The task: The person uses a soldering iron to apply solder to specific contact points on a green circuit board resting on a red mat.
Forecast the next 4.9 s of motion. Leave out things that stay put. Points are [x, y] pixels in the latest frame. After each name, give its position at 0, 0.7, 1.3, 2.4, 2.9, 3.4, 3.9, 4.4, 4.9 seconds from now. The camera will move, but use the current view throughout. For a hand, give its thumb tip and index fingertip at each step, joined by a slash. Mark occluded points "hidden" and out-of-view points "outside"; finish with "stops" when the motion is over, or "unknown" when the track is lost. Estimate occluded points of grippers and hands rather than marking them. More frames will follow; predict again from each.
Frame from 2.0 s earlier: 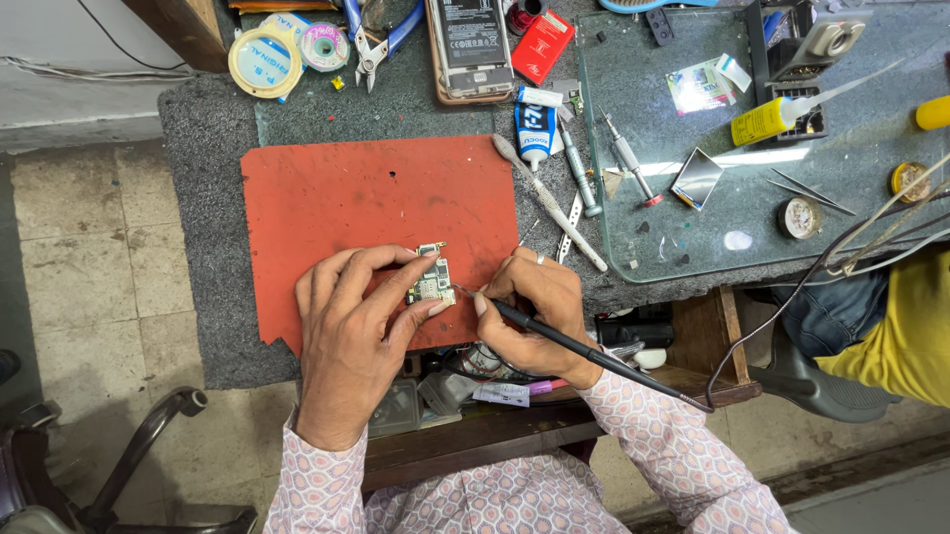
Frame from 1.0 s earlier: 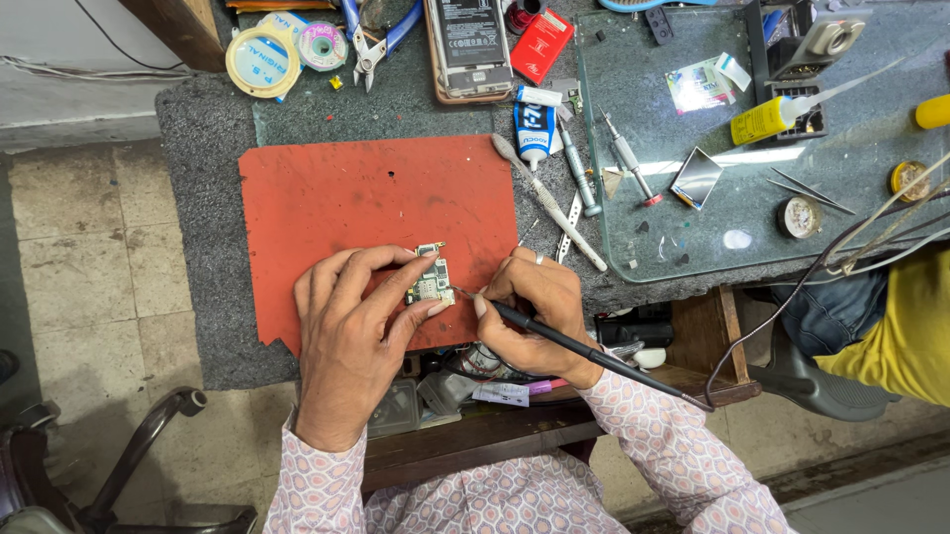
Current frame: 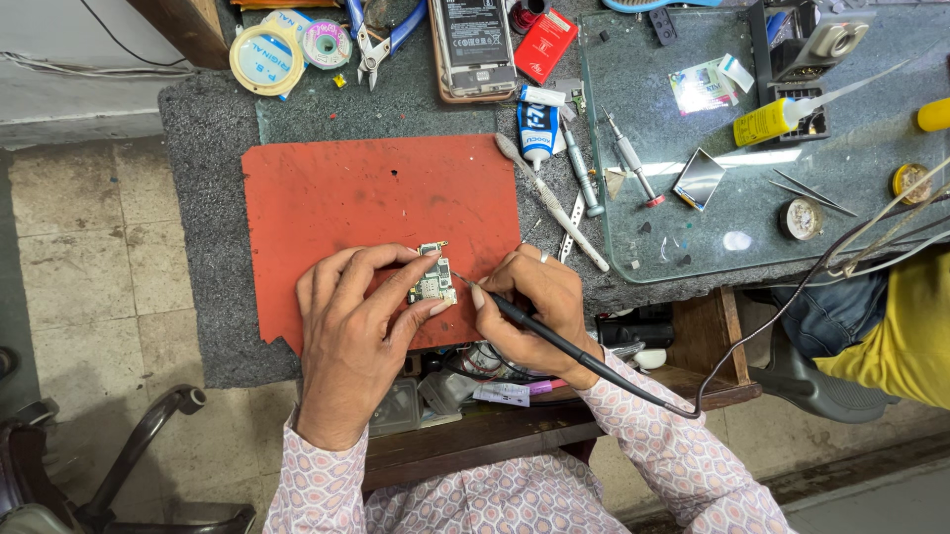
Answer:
black soldering iron: [573, 350] [561, 351] [547, 364] [559, 366] [548, 354] [565, 365] [571, 352] [574, 349] [576, 340]
left hand: [444, 309]/[433, 256] [440, 310]/[433, 255] [441, 310]/[432, 256] [440, 310]/[432, 258] [442, 311]/[431, 256] [440, 310]/[431, 254] [445, 307]/[426, 250] [456, 316]/[414, 237] [445, 309]/[424, 249]

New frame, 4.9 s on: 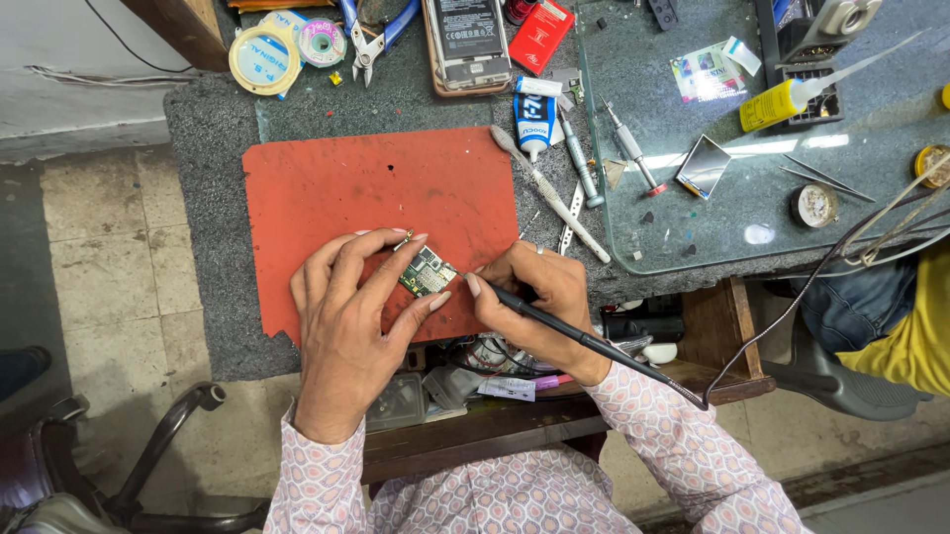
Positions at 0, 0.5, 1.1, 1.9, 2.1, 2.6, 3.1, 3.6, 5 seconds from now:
left hand: [443, 303]/[420, 244] [442, 308]/[421, 245] [443, 308]/[423, 246] [442, 306]/[420, 244] [443, 308]/[422, 246] [443, 307]/[422, 245] [440, 306]/[420, 244] [434, 305]/[412, 235] [453, 332]/[410, 232]
right hand: [475, 281]/[495, 286] [473, 281]/[495, 288] [473, 283]/[493, 290] [470, 285]/[491, 290] [470, 288]/[489, 291] [476, 283]/[493, 286] [473, 287]/[480, 276] [473, 298]/[472, 286] [495, 269]/[497, 257]

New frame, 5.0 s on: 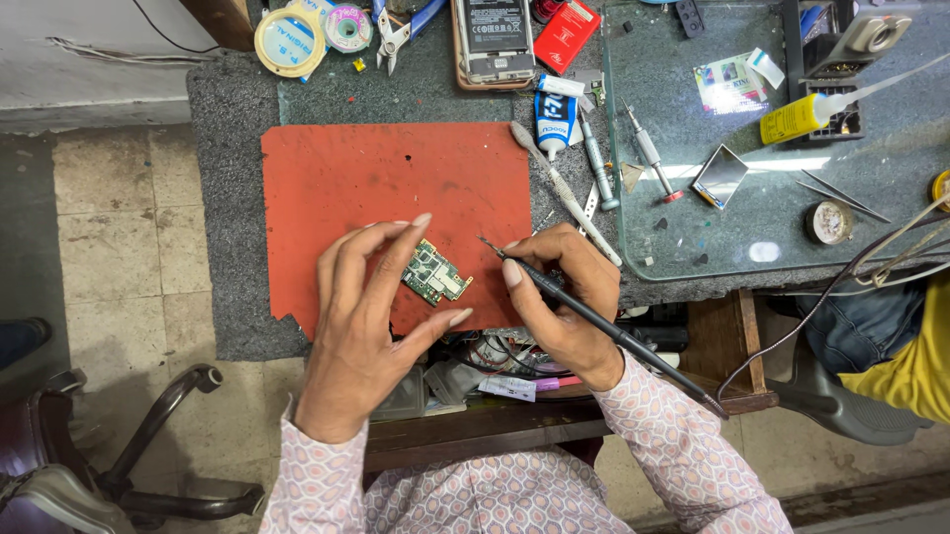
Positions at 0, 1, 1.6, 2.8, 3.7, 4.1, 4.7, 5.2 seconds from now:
black soldering iron: [601, 323] [581, 313] [570, 342] [551, 357] [563, 361] [573, 347] [578, 345] [584, 349]
small green circuit board: [433, 274] [437, 275] [434, 269] [432, 269] [433, 269] [431, 271] [429, 285] [443, 257]
left hand: [467, 325]/[432, 220] [434, 303]/[433, 231] [436, 298]/[426, 240] [439, 300]/[430, 248] [438, 299]/[430, 245] [439, 300]/[427, 228] [411, 283]/[375, 202] [410, 251]/[421, 205]
right hand: [514, 263]/[517, 251] [500, 269]/[505, 249] [468, 293]/[482, 285] [459, 300]/[471, 290] [476, 295]/[487, 287] [503, 279]/[518, 264] [510, 278]/[521, 264] [494, 290]/[502, 280]

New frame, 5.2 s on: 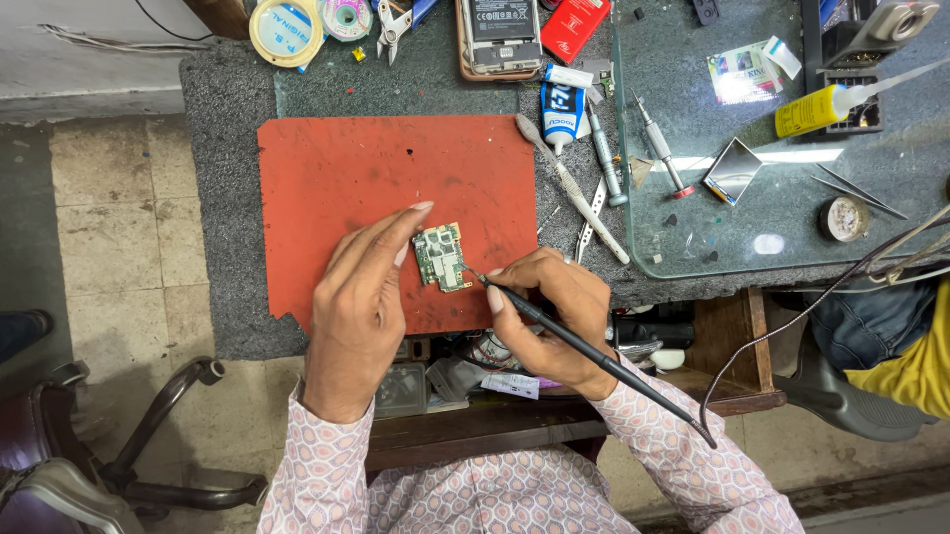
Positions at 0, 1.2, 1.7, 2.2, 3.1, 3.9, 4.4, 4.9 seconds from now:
black soldering iron: [588, 352] [585, 331] [586, 331] [584, 333] [583, 332] [794, 333] outside outside
small green circuit board: [442, 257] [446, 260] [448, 259] [447, 258] [448, 257] [462, 256] stops
left hand: [408, 250]/[419, 203] [459, 296]/[446, 237] [460, 296]/[449, 236] [461, 296]/[451, 236] [461, 297]/[450, 235] [462, 293]/[457, 235] [466, 291]/[457, 234] [469, 285]/[454, 222]
right hand: [495, 290]/[504, 279] [492, 272]/[505, 271] [492, 272]/[502, 269] [490, 273]/[503, 270] [489, 272]/[503, 270] [779, 217]/[803, 209] outside outside

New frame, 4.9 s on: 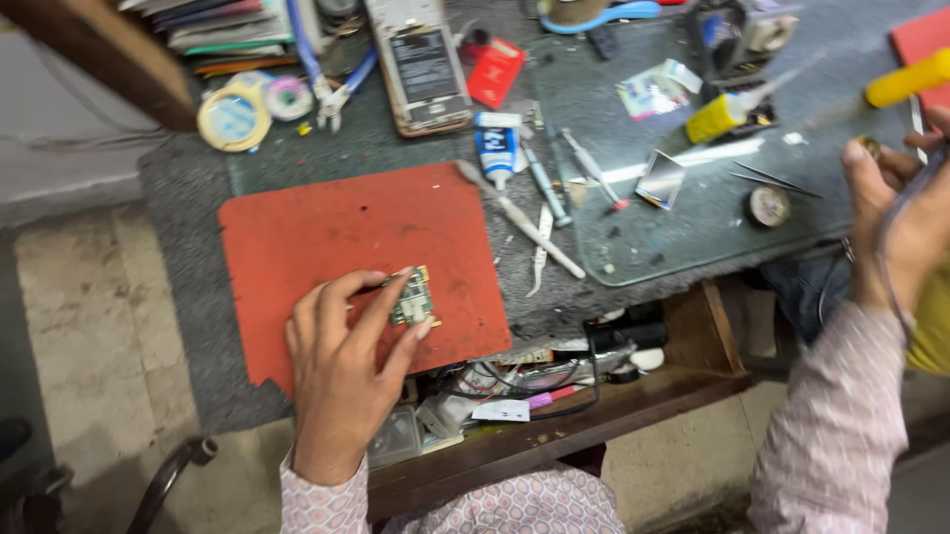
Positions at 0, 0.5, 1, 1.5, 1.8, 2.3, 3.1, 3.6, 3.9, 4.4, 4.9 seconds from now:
black soldering iron: [905, 200] [560, 315] [568, 306] [576, 286] [571, 283] [568, 284] [569, 286] [569, 287] [580, 298] [564, 335] [546, 350]
round yellow flux tin: [865, 151] [488, 250] [455, 224] stops
right hand: [845, 166]/[929, 118] [482, 274]/[490, 193] [498, 235]/[486, 208] [476, 246]/[476, 229] [471, 246]/[472, 228] [472, 246]/[474, 230] [475, 245]/[476, 228] [475, 245]/[474, 229] [483, 247]/[482, 231] [477, 299]/[482, 283] [459, 315]/[475, 305]

